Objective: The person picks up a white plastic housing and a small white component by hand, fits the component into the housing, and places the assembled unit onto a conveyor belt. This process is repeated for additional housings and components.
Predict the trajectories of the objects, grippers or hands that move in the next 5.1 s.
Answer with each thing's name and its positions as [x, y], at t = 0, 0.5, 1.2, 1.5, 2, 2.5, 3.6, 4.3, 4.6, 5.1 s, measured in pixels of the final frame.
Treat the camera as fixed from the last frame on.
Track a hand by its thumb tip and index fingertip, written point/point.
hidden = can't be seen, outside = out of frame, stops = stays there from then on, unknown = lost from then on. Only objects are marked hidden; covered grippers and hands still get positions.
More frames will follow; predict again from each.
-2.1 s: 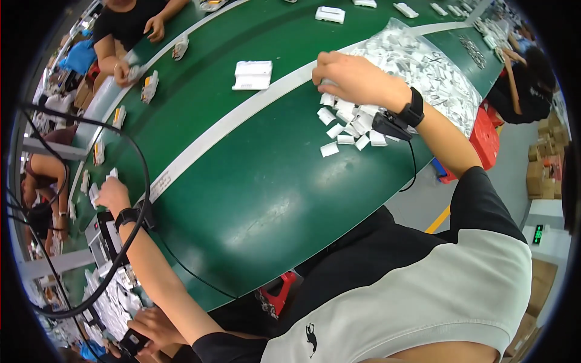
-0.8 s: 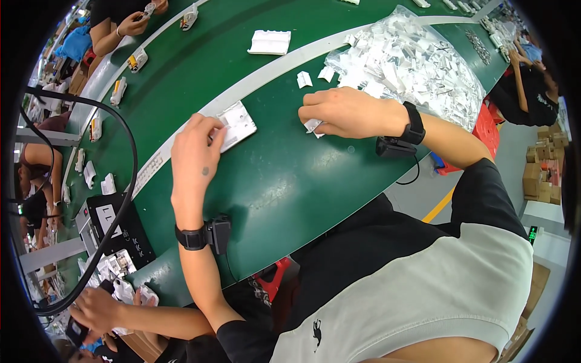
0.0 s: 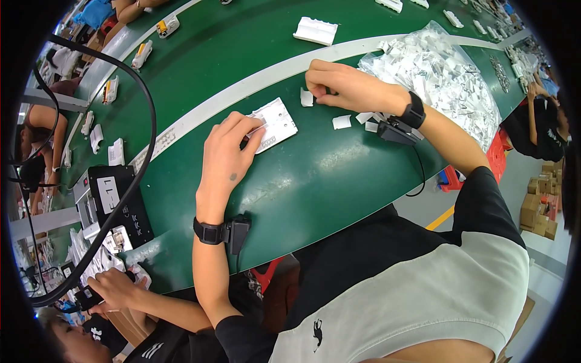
white plastic housing: [271, 125] [266, 127] [243, 149] [257, 138] [259, 136] [260, 123] [296, 105] [295, 106] [296, 111] [252, 71]
small white plastic cover: [307, 97] [301, 100] [319, 86] [272, 123] [273, 119] [267, 115] hidden hidden hidden hidden
left hand: [261, 131]/[258, 126] [267, 131]/[264, 127] [271, 126]/[268, 122] [261, 133]/[259, 129] [264, 130]/[260, 127] [263, 127]/[258, 121] [277, 107]/[274, 104] [282, 105]/[276, 103] [287, 108]/[282, 102] [227, 84]/[220, 71]
right hand: [320, 98]/[324, 90] [304, 93]/[300, 87] [318, 85]/[308, 79] [278, 120]/[269, 114] [279, 119]/[272, 110] [276, 112]/[274, 108] [288, 97]/[286, 93] [292, 103]/[296, 95] [293, 103]/[293, 96] [303, 49]/[298, 38]

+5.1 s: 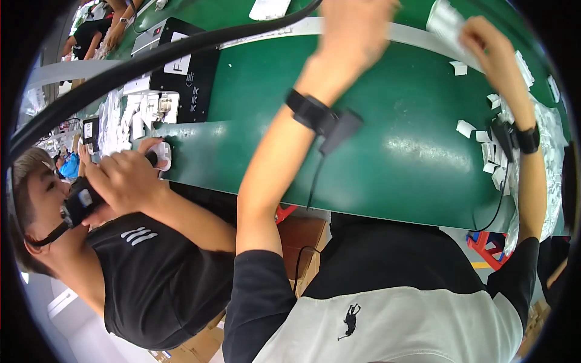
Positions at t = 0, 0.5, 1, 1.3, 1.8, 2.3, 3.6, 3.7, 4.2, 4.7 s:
white plastic housing: [270, 7] outside [393, 39] [400, 62] [411, 73] [428, 77] [435, 84] [438, 83] [445, 82] [445, 91]
small white plastic cover: [458, 68] [458, 68] [458, 68] [448, 64] [438, 83] [444, 68] [410, 67] [412, 65] hidden hidden
left hand: [381, 15]/outside [308, 10]/outside [408, 64]/[387, 34] [392, 66]/[382, 54] [383, 60]/[390, 53] [402, 77]/[397, 71] [411, 72]/[410, 66] [412, 71]/[411, 65] [412, 68]/[408, 64] [410, 66]/[405, 61]
right hand: [465, 40]/[465, 28] [496, 108]/[494, 90] [496, 94]/[495, 86] [474, 81]/[469, 71] [448, 82]/[448, 80] [447, 68]/[443, 69] [426, 75]/[426, 69] [424, 75]/[426, 69] [425, 69]/[429, 66] [423, 74]/[425, 67]

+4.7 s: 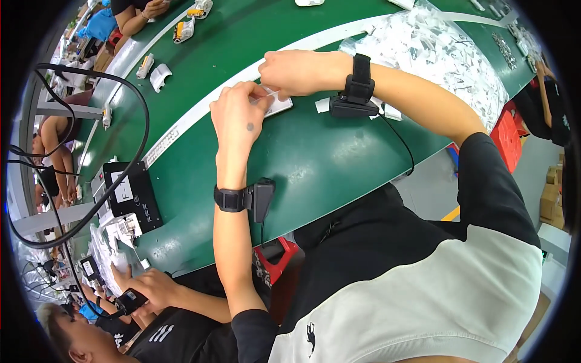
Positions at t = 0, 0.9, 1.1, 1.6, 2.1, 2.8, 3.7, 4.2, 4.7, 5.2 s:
white plastic housing: [273, 100] [295, 16] stops
white plastic housing: [161, 77] [165, 67] [168, 65] [224, 90] [239, 109] [241, 115] [243, 119] [251, 118] [246, 104] [269, 17]
small white plastic cover: [322, 105] [325, 102] [324, 97] [315, 98] [303, 93] [291, 87] hidden hidden hidden hidden
left hand: [265, 96]/[260, 95] [172, 74]/[151, 71] [176, 71]/[158, 75] [204, 91]/[213, 95] [233, 116]/[236, 102] [245, 130]/[245, 121] [253, 118]/[249, 115] [257, 114]/[254, 111] [247, 109]/[244, 97] [144, 135]/[134, 127]
right hand: [284, 92]/[280, 85] [322, 107]/[316, 92] [327, 106]/[322, 97] [321, 101]/[316, 95] [310, 94]/[314, 88] [298, 87]/[300, 80] [268, 106]/[263, 105] [266, 110]/[262, 105] [267, 93]/[263, 84] [294, 74]/[296, 62]

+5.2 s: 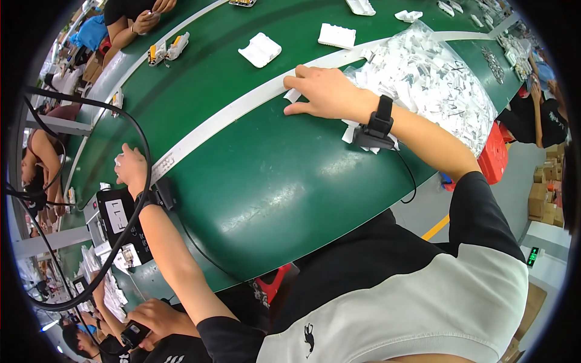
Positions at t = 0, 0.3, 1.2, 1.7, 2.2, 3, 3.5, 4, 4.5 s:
white plastic housing: [119, 161] [159, 132] [260, 135] [262, 129] [262, 135] [263, 136] [264, 46] stops
white plastic housing: [104, 186] [104, 186] [104, 186] [104, 186] [104, 186] [104, 186] [104, 186] [116, 175] [247, 137]
small white plastic cover: [293, 94] [292, 92] [312, 121] [267, 115] [254, 120] hidden hidden hidden hidden
small white plastic cover: hidden hidden hidden hidden hidden hidden [348, 113] [338, 109] [322, 116]
left hand: [135, 159]/[124, 150] [162, 140]/[153, 130] [254, 140]/[254, 128] [250, 133]/[247, 125] [253, 134]/[249, 131] [255, 133]/[249, 131] [171, 135]/[164, 128] [128, 165]/[124, 162] [248, 138]/[243, 126]
right hand: [293, 102]/[294, 89] [299, 96]/[294, 92] [316, 119]/[316, 113] [276, 117]/[277, 112] [268, 122]/[266, 117] [271, 119]/[261, 118] [291, 43]/[295, 37] [337, 114]/[336, 102] [323, 114]/[323, 108]

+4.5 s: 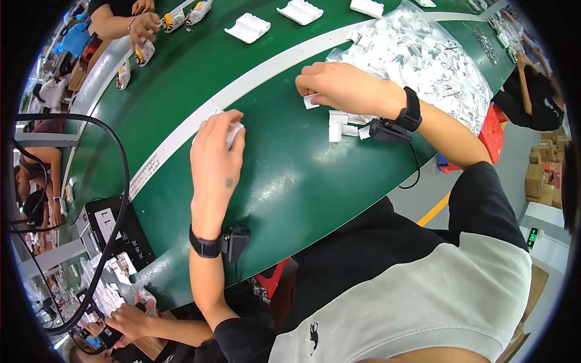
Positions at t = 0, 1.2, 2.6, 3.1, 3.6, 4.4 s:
white plastic housing: [225, 130] [228, 134] [291, 19] stops
left hand: [234, 129]/[228, 116] [238, 144]/[229, 125] [185, 125]/[175, 119] [180, 137]/[174, 131] [177, 139]/[170, 133] [166, 135]/[165, 131]
right hand: [313, 98]/[312, 93] [237, 114]/[235, 112] [152, 139]/[154, 144] [151, 130]/[156, 135] stops

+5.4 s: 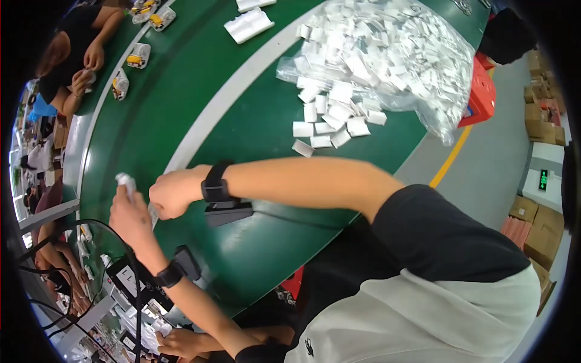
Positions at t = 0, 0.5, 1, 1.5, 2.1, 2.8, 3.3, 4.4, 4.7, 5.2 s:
white plastic housing: [126, 184] [217, 153] [215, 155] [214, 157] [213, 164] [213, 161] [216, 156] [190, 138] [184, 93] [184, 93]
small white plastic cover: [302, 130] [302, 130] [302, 130] [293, 123] [278, 134] [225, 138] [235, 131] hidden hidden hidden
left hand: [133, 191]/[126, 190] [232, 169]/[224, 158] [232, 169]/[223, 158] [234, 169]/[224, 158] [235, 168]/[221, 153] [235, 166]/[226, 144] [243, 159]/[235, 136] [217, 160]/[204, 135] [215, 161]/[195, 137] [202, 167]/[189, 147]
right hand: [163, 205]/[167, 203] [309, 127]/[297, 120] [318, 144]/[296, 138] [306, 135]/[297, 119] [281, 128]/[275, 122] [237, 140]/[239, 131] [246, 129]/[243, 121] [218, 99]/[215, 93] [222, 58]/[203, 47] [240, 163]/[218, 163]

